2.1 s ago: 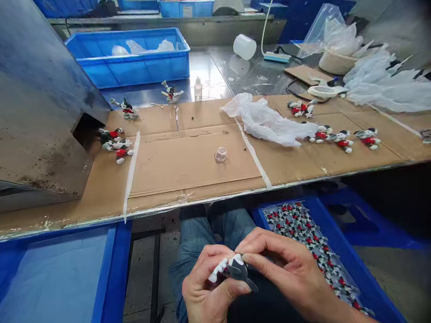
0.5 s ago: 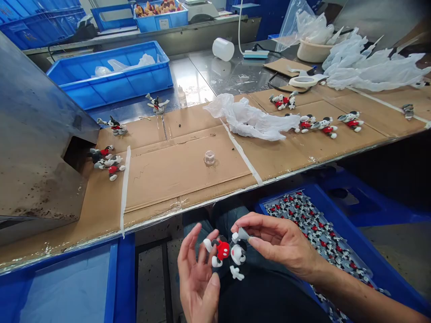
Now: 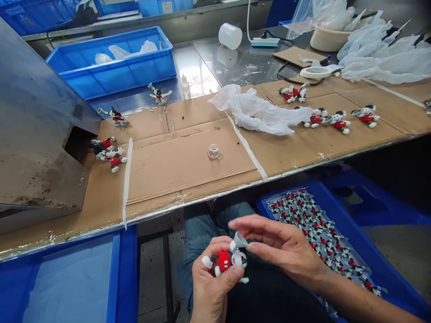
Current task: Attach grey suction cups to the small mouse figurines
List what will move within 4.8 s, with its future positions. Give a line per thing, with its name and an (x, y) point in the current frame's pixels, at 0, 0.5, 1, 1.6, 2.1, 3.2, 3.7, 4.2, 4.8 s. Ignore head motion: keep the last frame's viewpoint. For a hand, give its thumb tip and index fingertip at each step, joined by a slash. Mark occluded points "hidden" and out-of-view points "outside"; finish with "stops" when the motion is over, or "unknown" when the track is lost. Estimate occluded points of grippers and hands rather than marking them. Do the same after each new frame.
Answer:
mouse figurine with red shorts and grey cup: (228, 260) (224, 259) (226, 262) (232, 271) (225, 260) (237, 276) (237, 275) (228, 261) (225, 252)
left hand: (242, 266)/(234, 250) (238, 258)/(227, 244) (242, 264)/(236, 253) (247, 274)/(239, 260) (238, 261)/(231, 247) (251, 283)/(240, 269) (250, 280)/(241, 269) (241, 264)/(231, 252) (230, 252)/(222, 235)
right hand: (248, 245)/(236, 228) (248, 254)/(240, 254) (247, 255)/(241, 258) (252, 263)/(245, 274) (249, 253)/(244, 257) (252, 291)/(246, 274) (250, 283)/(245, 271) (248, 279)/(230, 241) (245, 239)/(235, 228)

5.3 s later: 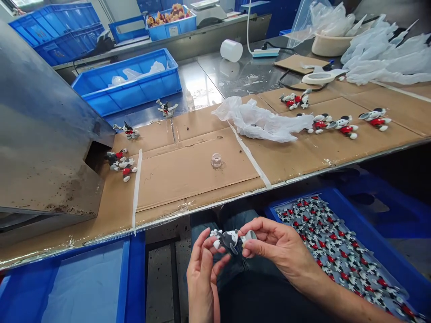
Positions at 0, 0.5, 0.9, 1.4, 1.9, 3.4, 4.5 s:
mouse figurine with red shorts and grey cup: (230, 241) (232, 257) (237, 269) (247, 289) (251, 294) (233, 271) (237, 266)
left hand: (206, 243)/(207, 229) (231, 262)/(213, 239) (236, 270)/(222, 239) (249, 296)/(234, 250) (254, 306)/(240, 257) (238, 277)/(224, 258) (235, 274)/(230, 265)
right hand: (239, 240)/(239, 234) (248, 236)/(238, 248) (244, 252)/(239, 256) (259, 276)/(253, 281) (262, 287)/(255, 290) (238, 248)/(239, 259) (242, 231)/(231, 250)

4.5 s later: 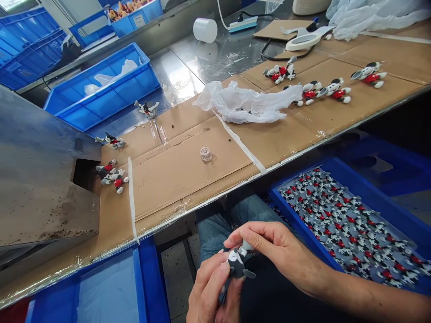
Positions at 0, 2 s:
left hand: (237, 269)/(228, 265) (232, 279)/(243, 290)
right hand: (236, 228)/(229, 248) (253, 259)/(238, 251)

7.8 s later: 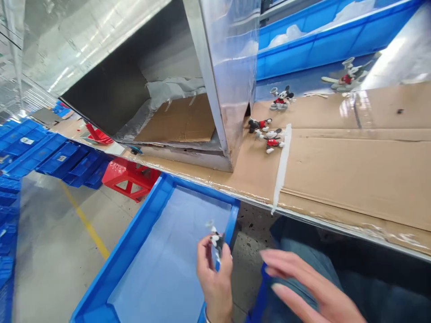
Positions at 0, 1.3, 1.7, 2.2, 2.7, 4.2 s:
mouse figurine with red shorts and grey cup: (217, 243) (311, 308) outside outside outside outside
left hand: (220, 244)/(214, 237) (311, 312)/(304, 308) outside outside outside outside/(327, 304)
right hand: (266, 283)/(260, 257) outside/(307, 294) outside/(353, 316) outside outside outside

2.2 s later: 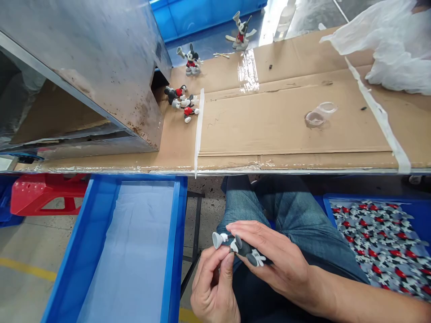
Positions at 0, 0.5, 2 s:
mouse figurine with red shorts and grey cup: (237, 246) (241, 254) (261, 251)
left hand: (229, 252)/(229, 251) (235, 254)/(234, 256) (260, 256)/(228, 227)
right hand: (244, 252)/(231, 237) (260, 254)/(236, 243) (271, 237)/(269, 246)

